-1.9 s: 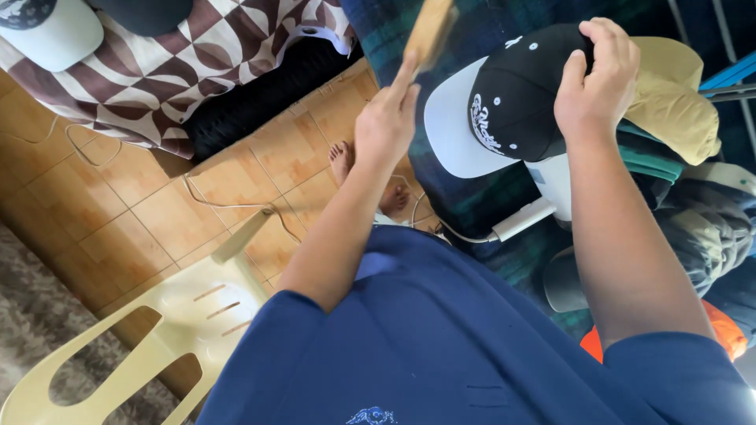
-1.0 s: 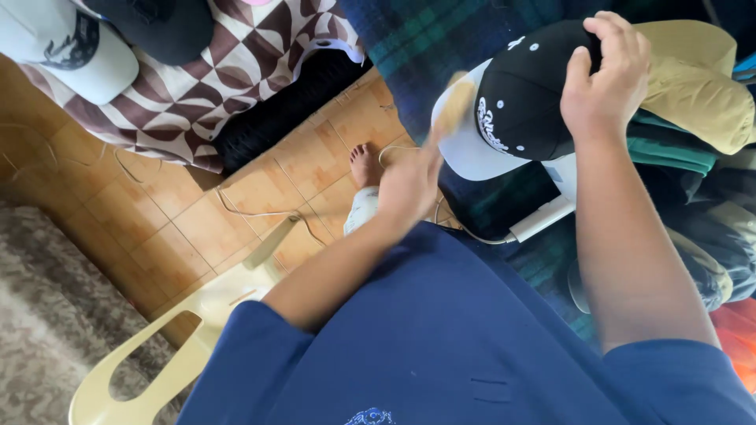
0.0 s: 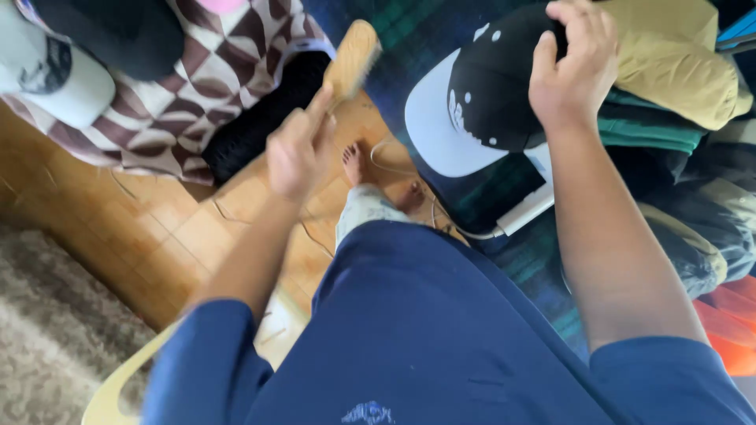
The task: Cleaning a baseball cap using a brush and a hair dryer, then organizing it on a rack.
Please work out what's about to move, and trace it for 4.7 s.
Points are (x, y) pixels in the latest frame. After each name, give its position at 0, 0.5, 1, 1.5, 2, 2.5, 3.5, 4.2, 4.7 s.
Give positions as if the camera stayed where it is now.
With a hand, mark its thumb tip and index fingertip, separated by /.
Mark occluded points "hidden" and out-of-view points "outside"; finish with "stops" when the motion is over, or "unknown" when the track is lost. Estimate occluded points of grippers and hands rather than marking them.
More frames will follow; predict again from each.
wooden brush: (344, 74) (450, 39) (393, 73) (441, 87) (433, 210) (523, 164) (441, 61) (445, 31) outside
left hand: (336, 123)/(333, 94) (440, 98)/(435, 63) (406, 123)/(399, 105) (414, 143)/(418, 117) (399, 232)/(420, 210) (477, 175)/(519, 166) (431, 104)/(425, 75) (434, 59)/(440, 29) (460, 8)/outside
right hand: (550, 36)/(548, 12) (560, 38)/(552, 14) (570, 37)/(553, 12) (570, 33)/(554, 16) (568, 44)/(550, 28) (567, 41)/(552, 26) (573, 40)/(557, 25) (608, 27)/outside (604, 74)/(609, 51)

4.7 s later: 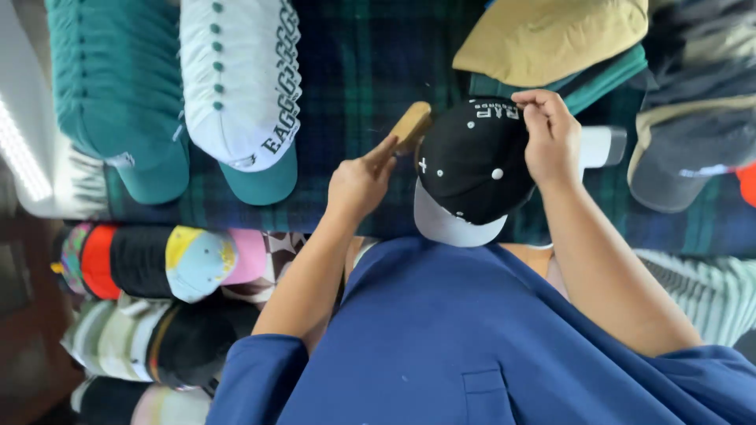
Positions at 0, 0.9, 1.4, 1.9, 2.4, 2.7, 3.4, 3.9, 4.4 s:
wooden brush: (402, 136) (529, 182) (533, 98) (517, 178) (505, 237) (488, 246) (364, 184) (395, 141) (385, 155)
left hand: (397, 163)/(396, 136) (488, 168)/(520, 151) (516, 130)/(532, 113) (515, 228)/(507, 236) (493, 241)/(496, 239) (467, 271)/(479, 252) (366, 211)/(360, 190) (385, 165)/(389, 167) (371, 180)/(380, 188)
right hand: (531, 114)/(517, 99) (528, 197)/(528, 178) (527, 243)/(516, 228) (584, 282)/(576, 268) (564, 261)/(555, 247) (528, 233)/(519, 220) (539, 208)/(538, 190) (509, 153)/(519, 125) (510, 154)/(521, 127)

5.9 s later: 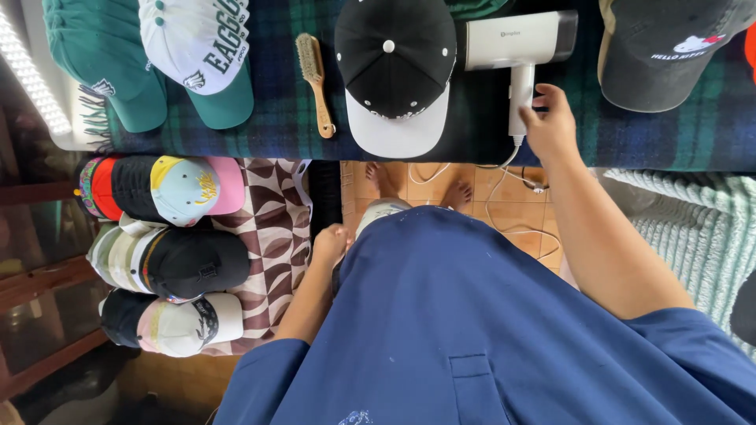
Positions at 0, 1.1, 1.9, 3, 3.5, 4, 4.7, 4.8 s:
white hair dryer: (521, 46) (486, 114) (500, 82) outside outside outside outside outside
left hand: (345, 228)/(351, 228) (382, 44)/(389, 14) (379, 53)/(388, 15) (347, 42)/(354, 5) (350, 40)/(354, 11) (350, 44)/(355, 12) (349, 58)/(340, 28) (346, 66)/(336, 38)
right hand: (524, 109)/(542, 87) (453, 176)/(464, 173) (475, 153)/(483, 148) (534, 67)/(533, 50) (542, 38)/(539, 10) (526, 28)/outside (508, 36)/outside (503, 36)/outside

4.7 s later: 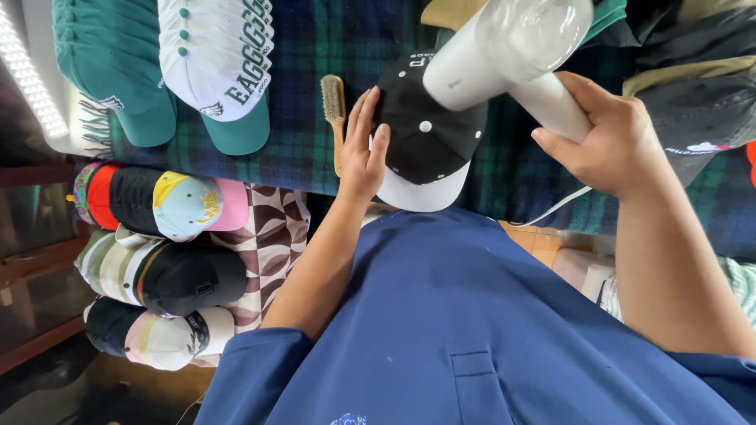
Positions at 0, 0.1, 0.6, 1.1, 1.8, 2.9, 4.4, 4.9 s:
white hair dryer: (508, 53) (509, 50) (471, 51) (377, 46) (282, 114) (552, 9) (542, 161) (460, 216)
left hand: (381, 125)/(374, 92) (376, 129)/(368, 97) (368, 157)/(379, 145) (372, 167)/(385, 161) (374, 182)/(386, 178) (386, 177)/(383, 171) (392, 174)/(385, 173) (408, 238)/(411, 221)
right hand: (542, 136)/(547, 85) (537, 135)/(545, 86) (493, 143)/(510, 84) (411, 127)/(420, 69) (307, 124)/(312, 96) (582, 79)/(588, 41) (536, 211)/(533, 209) (430, 245)/(434, 235)

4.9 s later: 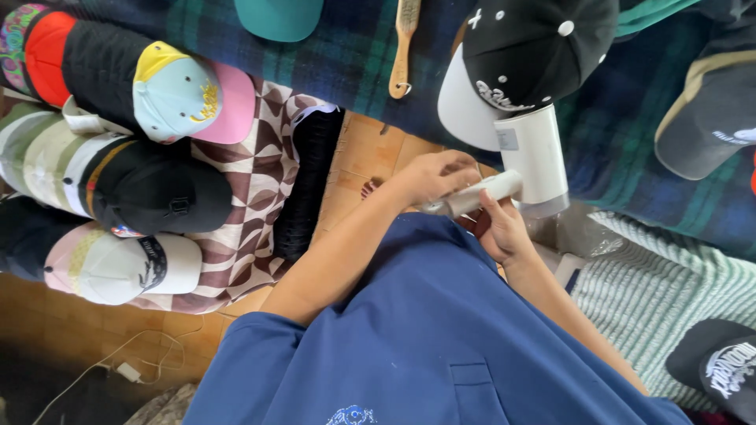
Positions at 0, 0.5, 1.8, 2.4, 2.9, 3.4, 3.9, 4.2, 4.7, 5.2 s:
white hair dryer: (530, 163) (488, 162) (434, 123) (410, 98) (416, 94) (417, 95) (408, 73) (424, 91) (412, 97) (417, 102)
left hand: (475, 175)/(470, 162) (423, 189)/(433, 166) (440, 173)/(429, 153) (418, 150)/(415, 142) (424, 150)/(421, 143) (422, 151)/(419, 140) (422, 132)/(419, 124) (426, 148)/(423, 135) (416, 155)/(413, 144) (420, 161)/(411, 147)
right hand: (484, 192)/(484, 184) (439, 178)/(429, 179) (432, 160)/(427, 121) (517, 51)/(517, 11) stops

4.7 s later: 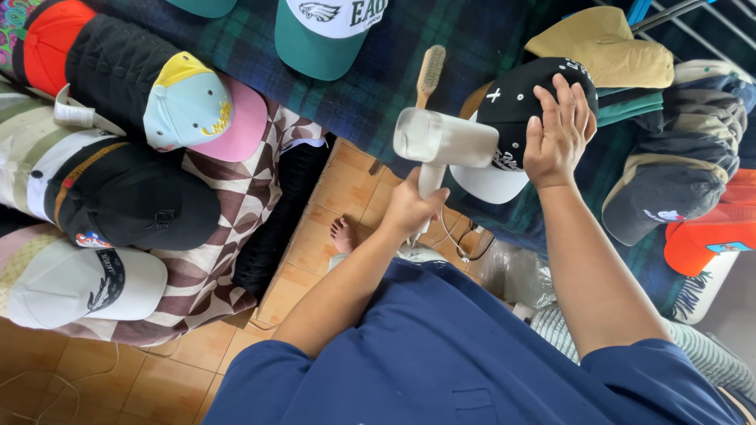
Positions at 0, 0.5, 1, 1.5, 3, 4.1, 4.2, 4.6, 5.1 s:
white hair dryer: (445, 142) (448, 146) (447, 150) (448, 161) (366, 268) (38, 277) (45, 262) (169, 173) (424, 98)
left hand: (445, 192)/(437, 182) (446, 197)/(434, 184) (445, 197)/(430, 182) (457, 210)/(437, 195) (420, 296)/(400, 295) (81, 309)/(97, 310) (89, 295)/(100, 299) (211, 207)/(218, 224) (433, 149)/(415, 147)
right hand: (534, 120)/(537, 92) (534, 120)/(537, 91) (532, 119)/(536, 90) (542, 85)/(538, 76) (429, 217)/(409, 212) (87, 309)/(65, 307) (92, 286)/(76, 288) (275, 142)/(253, 133) (560, 65)/(542, 46)

